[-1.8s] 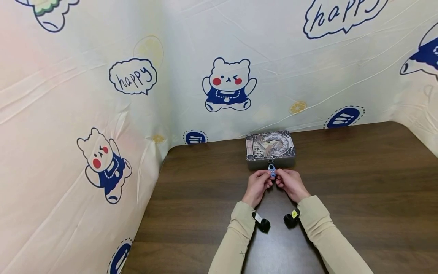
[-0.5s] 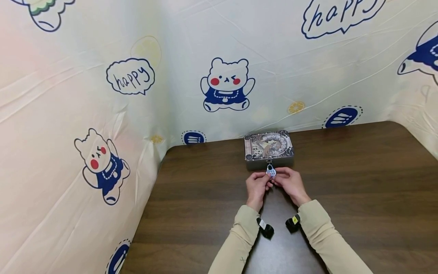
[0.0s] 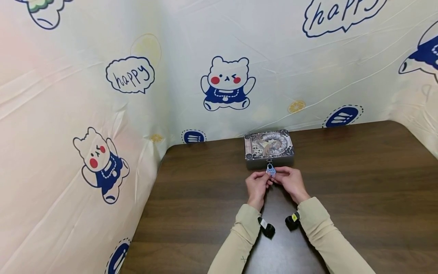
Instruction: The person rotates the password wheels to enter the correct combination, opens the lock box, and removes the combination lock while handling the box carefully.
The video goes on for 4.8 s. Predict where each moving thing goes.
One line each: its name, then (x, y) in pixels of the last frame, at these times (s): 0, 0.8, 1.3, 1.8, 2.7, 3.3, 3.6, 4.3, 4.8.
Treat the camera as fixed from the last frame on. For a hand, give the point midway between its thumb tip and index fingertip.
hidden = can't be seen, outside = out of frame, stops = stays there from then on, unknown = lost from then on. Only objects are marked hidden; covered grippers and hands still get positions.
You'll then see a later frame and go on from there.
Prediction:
blue combination padlock: (271, 171) (269, 171) (269, 170) (269, 169) (271, 168) (273, 171) (277, 172) (281, 173) (288, 176)
left hand: (264, 173) (262, 172) (261, 171) (260, 170) (262, 167) (264, 171) (268, 173) (274, 176) (280, 177)
right hand: (268, 172) (266, 172) (266, 172) (266, 172) (267, 171) (270, 173) (274, 173) (279, 174) (286, 177)

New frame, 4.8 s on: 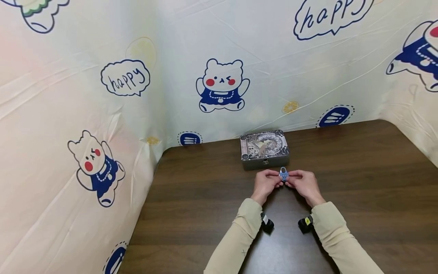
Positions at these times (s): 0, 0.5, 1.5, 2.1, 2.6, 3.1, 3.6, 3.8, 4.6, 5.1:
blue combination padlock: (283, 175) (292, 178) (304, 180) stops
left hand: (276, 176) (284, 179) (297, 184) (299, 186) (299, 186) (290, 184) (261, 178) (246, 172) (235, 160) (237, 163)
right hand: (281, 176) (289, 179) (303, 182) (304, 182) (304, 181) (304, 181) (305, 169) (306, 163) (289, 147) (280, 155)

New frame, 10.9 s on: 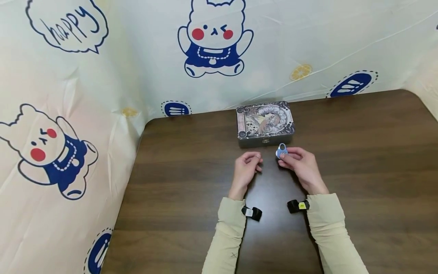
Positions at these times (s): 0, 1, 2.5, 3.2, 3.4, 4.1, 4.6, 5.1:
blue combination padlock: (281, 152) (267, 150) (261, 152) (263, 153) (264, 154) (263, 152) stops
left hand: (254, 155) (258, 150) (252, 153) (257, 152) (258, 153) (255, 154) (240, 146) (255, 151)
right hand: (276, 154) (262, 151) (254, 152) (259, 155) (261, 155) (265, 151) (271, 143) (264, 147)

